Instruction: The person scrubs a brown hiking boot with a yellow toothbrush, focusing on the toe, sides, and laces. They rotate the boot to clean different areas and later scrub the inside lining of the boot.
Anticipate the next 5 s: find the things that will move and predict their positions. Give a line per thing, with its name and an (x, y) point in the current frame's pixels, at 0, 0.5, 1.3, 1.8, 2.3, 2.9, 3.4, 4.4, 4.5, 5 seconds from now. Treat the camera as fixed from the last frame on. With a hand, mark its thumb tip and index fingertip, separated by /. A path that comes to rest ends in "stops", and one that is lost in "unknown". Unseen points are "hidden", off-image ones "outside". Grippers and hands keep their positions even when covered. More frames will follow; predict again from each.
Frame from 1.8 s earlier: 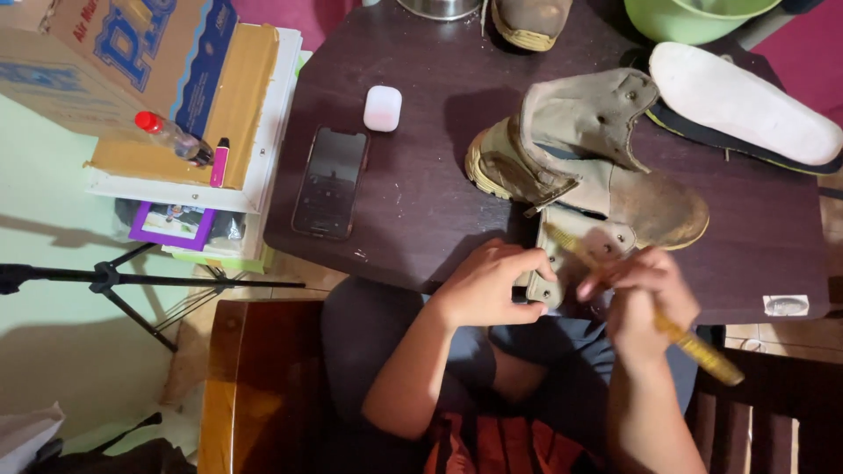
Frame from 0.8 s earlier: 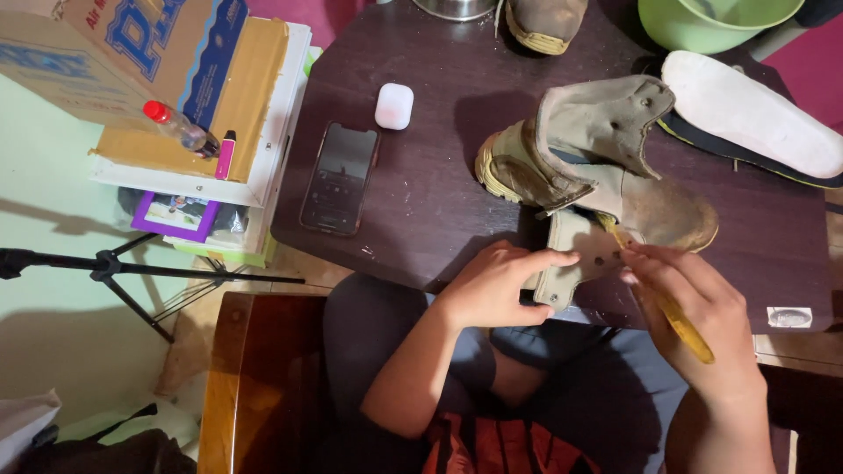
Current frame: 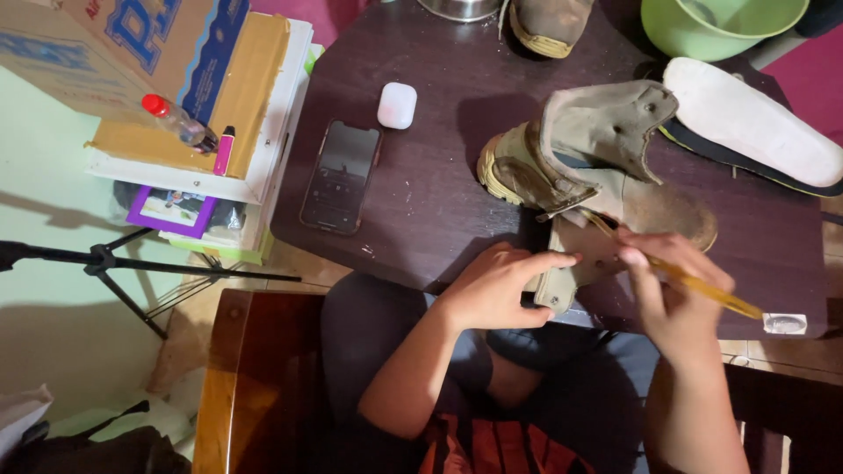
yellow toothbrush: (672, 267) (693, 294) (659, 281) (685, 311) (695, 320) (671, 302) (658, 303) (653, 309) (626, 280) (619, 282)
right hand: (614, 250)/(612, 240) (650, 276)/(648, 269) (621, 264)/(619, 258) (645, 295)/(648, 283) (650, 299)/(647, 279) (647, 297)/(644, 284) (638, 284)/(638, 276) (613, 279)/(613, 271) (601, 265)/(597, 252) (597, 270)/(591, 253)

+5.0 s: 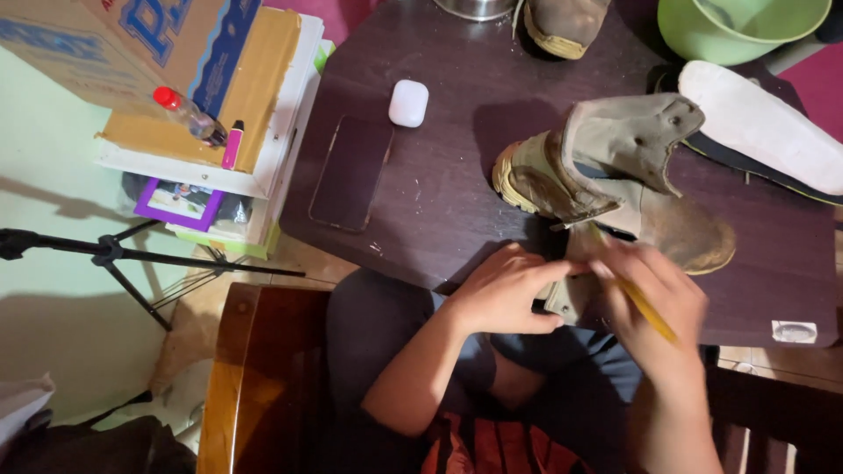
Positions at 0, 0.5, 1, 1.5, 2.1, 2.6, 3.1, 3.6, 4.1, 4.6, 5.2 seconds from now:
yellow toothbrush: (630, 286) (646, 298) (671, 320) (620, 290) (629, 296) (651, 307) (730, 338) (682, 356) (693, 340) (726, 322) (720, 305)
right hand: (607, 273)/(602, 256) (610, 276)/(607, 273) (624, 292)/(625, 287) (590, 265)/(590, 262) (600, 274)/(599, 264) (635, 291)/(628, 276) (697, 327)/(699, 315) (677, 355)/(680, 343) (682, 341)/(688, 341) (706, 326)/(719, 326) (722, 312)/(729, 307)

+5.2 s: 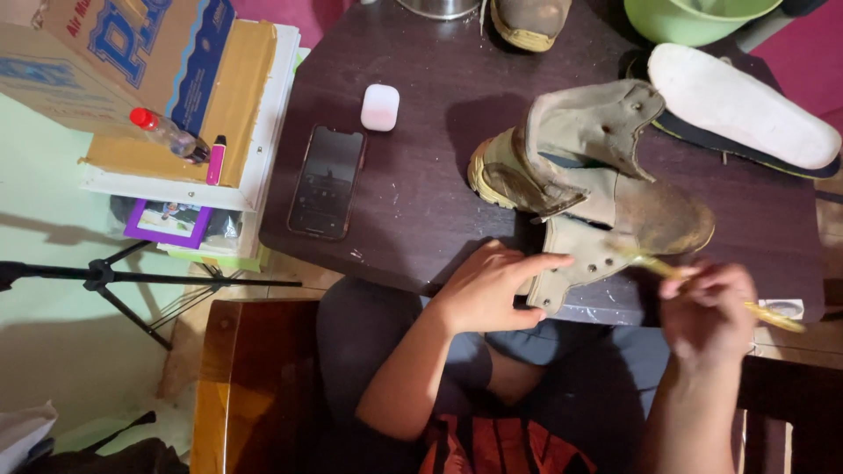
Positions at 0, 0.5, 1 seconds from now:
yellow toothbrush: (705, 287) (719, 291) (725, 293)

